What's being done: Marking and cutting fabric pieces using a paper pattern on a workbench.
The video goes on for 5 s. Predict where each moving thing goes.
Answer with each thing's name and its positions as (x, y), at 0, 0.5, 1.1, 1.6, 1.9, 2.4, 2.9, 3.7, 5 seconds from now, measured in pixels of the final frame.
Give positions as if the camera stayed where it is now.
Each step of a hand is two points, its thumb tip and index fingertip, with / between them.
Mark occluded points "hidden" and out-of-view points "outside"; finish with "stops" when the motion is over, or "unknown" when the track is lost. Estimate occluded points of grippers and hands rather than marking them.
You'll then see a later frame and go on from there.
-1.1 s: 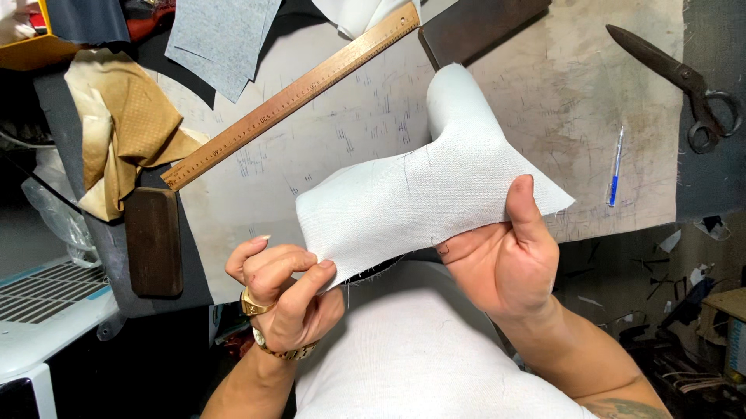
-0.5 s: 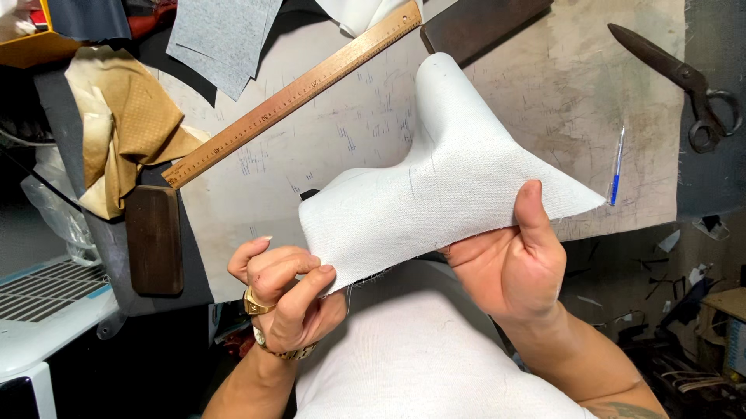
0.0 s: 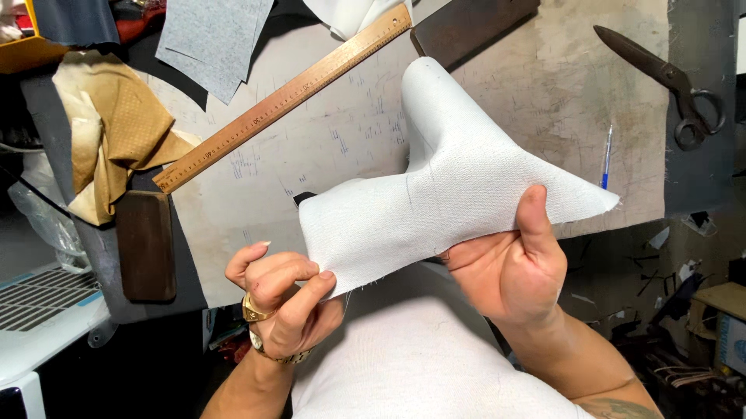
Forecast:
left hand: (304, 278)/(328, 276) (310, 279)/(334, 285) (305, 264)/(328, 270) (313, 230)/(314, 208) (244, 168)/(210, 169) (303, 233)/(314, 231) (237, 264)/(249, 248) (215, 253)/(187, 237) (438, 218)/(430, 194)
right hand: (534, 191)/(485, 150) (547, 181)/(505, 144) (582, 193)/(537, 150) (610, 208)/(563, 153) outside/(693, 64) (590, 156)/(572, 144) (576, 164)/(614, 150) (608, 166)/(619, 162) (583, 160)/(598, 145)

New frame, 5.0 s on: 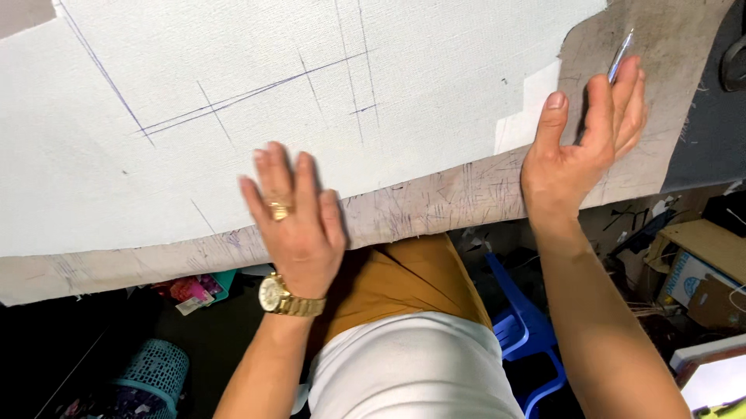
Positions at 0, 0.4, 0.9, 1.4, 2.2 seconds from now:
left hand: (325, 187)/(301, 154) (436, 162)/(443, 125) (405, 191)/(408, 160) (201, 68)/(175, 30) (541, 290)/(561, 272)
right hand: (561, 99)/(591, 73) (559, 103)/(587, 79) (560, 103)/(580, 84) (566, 108)/(578, 86) (627, 130)/(644, 119)

